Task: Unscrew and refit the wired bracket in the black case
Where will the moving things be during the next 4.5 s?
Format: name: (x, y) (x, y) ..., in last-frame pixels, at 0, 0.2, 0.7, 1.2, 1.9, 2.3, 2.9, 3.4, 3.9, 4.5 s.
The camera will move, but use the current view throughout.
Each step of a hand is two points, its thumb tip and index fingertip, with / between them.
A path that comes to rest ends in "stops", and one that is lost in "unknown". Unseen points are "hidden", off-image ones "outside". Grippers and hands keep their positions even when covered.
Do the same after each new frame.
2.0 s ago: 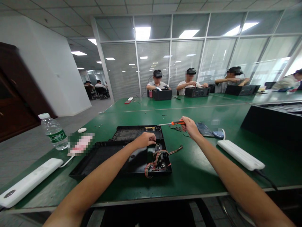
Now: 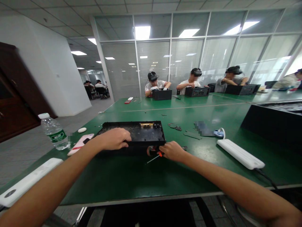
orange-handled screwdriver: (159, 154) (164, 148) (174, 133) (165, 139) (178, 125) (174, 127) (173, 123) (175, 131) (170, 134) (169, 133)
black case with wired bracket: (130, 149) (133, 129) (132, 132) stops
flat black cover panel with yellow strip: (131, 134) (128, 146) (130, 154) (130, 154) (128, 156) stops
left hand: (129, 146)/(129, 146) (125, 162)/(124, 165) (132, 166)/(132, 159) (139, 149)/(138, 137) (156, 147)/(156, 147) (158, 146)/(157, 148) (159, 144)/(160, 146) (158, 145)/(162, 141) (159, 145)/(161, 142) (158, 145)/(160, 144)
right hand: (161, 153)/(163, 152) (163, 142)/(161, 140) (173, 134)/(173, 132) (161, 143)/(162, 136) (180, 125)/(178, 125) (175, 127)/(175, 127) (175, 130)/(175, 126) (179, 123)/(178, 126) (174, 125)/(173, 128) (172, 125)/(172, 128)

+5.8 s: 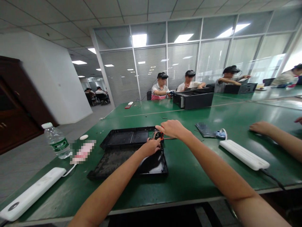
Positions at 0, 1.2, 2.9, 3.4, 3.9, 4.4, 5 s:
orange-handled screwdriver: (160, 137) (162, 116) hidden (181, 138) (166, 141) stops
black case with wired bracket: (131, 137) (131, 137) (124, 153) (127, 167) stops
flat black cover panel with yellow strip: (130, 162) (130, 162) (137, 135) (138, 139) stops
left hand: (159, 149)/(161, 144) (163, 154)/(163, 153) (131, 170)/(128, 171) (133, 191)/(132, 190) (144, 149)/(147, 145) (146, 149)/(149, 148) (147, 148)/(148, 148)
right hand: (157, 128)/(163, 129) (169, 111)/(168, 112) (162, 152)/(157, 147) (184, 139)/(180, 138) (165, 145)/(163, 143) stops

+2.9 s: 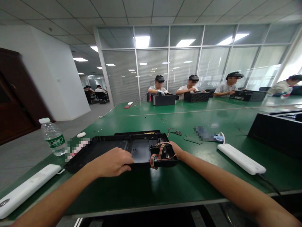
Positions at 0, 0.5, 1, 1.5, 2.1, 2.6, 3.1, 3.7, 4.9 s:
orange-handled screwdriver: hidden (181, 139) (166, 142) (165, 141) (165, 141) (165, 141) (165, 141) (165, 142) (169, 131)
black case with wired bracket: (125, 151) (127, 166) stops
left hand: (132, 168)/(128, 170) (132, 190)/(131, 189) (144, 149)/(147, 145) (146, 149)/(149, 147) (147, 148)/(148, 148) (144, 150)/(145, 149) (144, 150)/(145, 151) (161, 149)/(163, 150) (160, 152)/(162, 151)
right hand: (162, 152)/(158, 148) (184, 141)/(180, 139) (165, 145)/(163, 144) (165, 145)/(164, 145) (165, 145)/(163, 144) (165, 145)/(164, 145) (165, 145)/(164, 146) (165, 146)/(164, 147) (175, 139)/(175, 134)

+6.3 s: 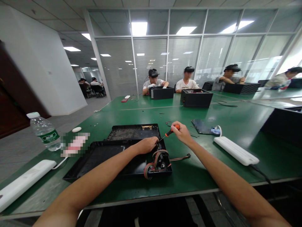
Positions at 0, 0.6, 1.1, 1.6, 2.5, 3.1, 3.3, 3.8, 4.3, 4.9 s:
orange-handled screwdriver: (168, 134) (168, 134) (160, 134) (157, 136) (175, 124) (165, 147) (163, 188) (166, 184) (166, 157) (166, 136)
black case with wired bracket: (122, 158) (122, 158) (122, 158) (122, 158) (122, 158) (122, 158) (121, 160) (121, 164) (129, 127) (128, 133)
flat black cover panel with yellow strip: (134, 132) (134, 132) (134, 132) (134, 132) (134, 132) (135, 133) (134, 133) (132, 132) (128, 141) (127, 159)
left hand: (156, 146)/(158, 144) (156, 146)/(158, 145) (156, 146)/(157, 146) (156, 147)/(156, 147) (145, 145)/(145, 145) (138, 138)/(139, 136) (139, 139)/(138, 139) (136, 138)/(136, 138) (132, 156)/(130, 155) (141, 158)/(141, 142)
right hand: (172, 127)/(172, 129) (171, 127)/(172, 128) (161, 124)/(166, 126) (155, 128)/(159, 128) (184, 122)/(184, 127) (164, 152)/(166, 152) (162, 184)/(166, 180) (162, 179)/(168, 174) (158, 142)/(157, 141) (164, 139)/(161, 135)

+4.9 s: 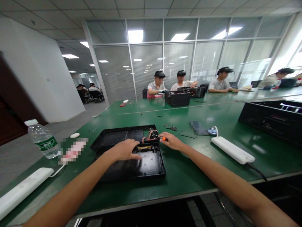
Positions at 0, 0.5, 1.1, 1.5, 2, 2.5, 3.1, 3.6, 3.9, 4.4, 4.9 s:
orange-handled screwdriver: (163, 138) (160, 141) (170, 132) (169, 133) (168, 133) (168, 134) (168, 134) (169, 132) (168, 127) (168, 137) (167, 137)
left hand: (140, 161)/(139, 146) (153, 155)/(157, 145) (152, 151)/(156, 151) (148, 160)/(149, 158) (150, 155)/(153, 155) (151, 153)/(153, 155) (156, 147)/(157, 147) (159, 150)/(158, 150) (158, 150)/(159, 151) (157, 150)/(160, 146) (157, 150)/(160, 147)
right hand: (162, 142)/(159, 138) (159, 142)/(157, 138) (167, 133)/(165, 134) (166, 135)/(167, 136) (166, 135)/(167, 137) (166, 136)/(167, 137) (166, 136)/(167, 137) (166, 135)/(168, 136) (174, 133)/(172, 129) (171, 129)/(172, 132) (169, 130)/(170, 133)

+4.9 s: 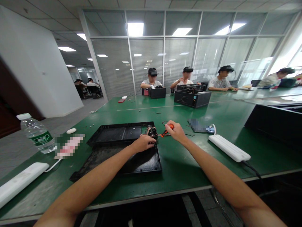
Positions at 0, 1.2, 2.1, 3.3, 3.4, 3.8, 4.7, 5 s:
orange-handled screwdriver: (164, 134) (155, 135) (171, 113) hidden hidden (176, 121) (152, 136) (152, 135)
black case with wired bracket: (122, 133) (122, 133) (122, 133) (116, 132) (114, 140) (114, 156) (113, 161) (113, 161)
left hand: (154, 146)/(157, 143) (152, 147)/(154, 144) (150, 142)/(150, 141) (125, 146)/(125, 144) (124, 155)/(124, 154) (123, 176)/(123, 176) (132, 145)/(136, 140) (133, 144)/(134, 145)
right hand: (166, 126)/(167, 129) (152, 130)/(157, 129) (173, 118)/(171, 120) (151, 143)/(148, 139) (154, 141)/(150, 136) (172, 126)/(171, 127) (153, 141)/(152, 139) (153, 140)/(152, 139)

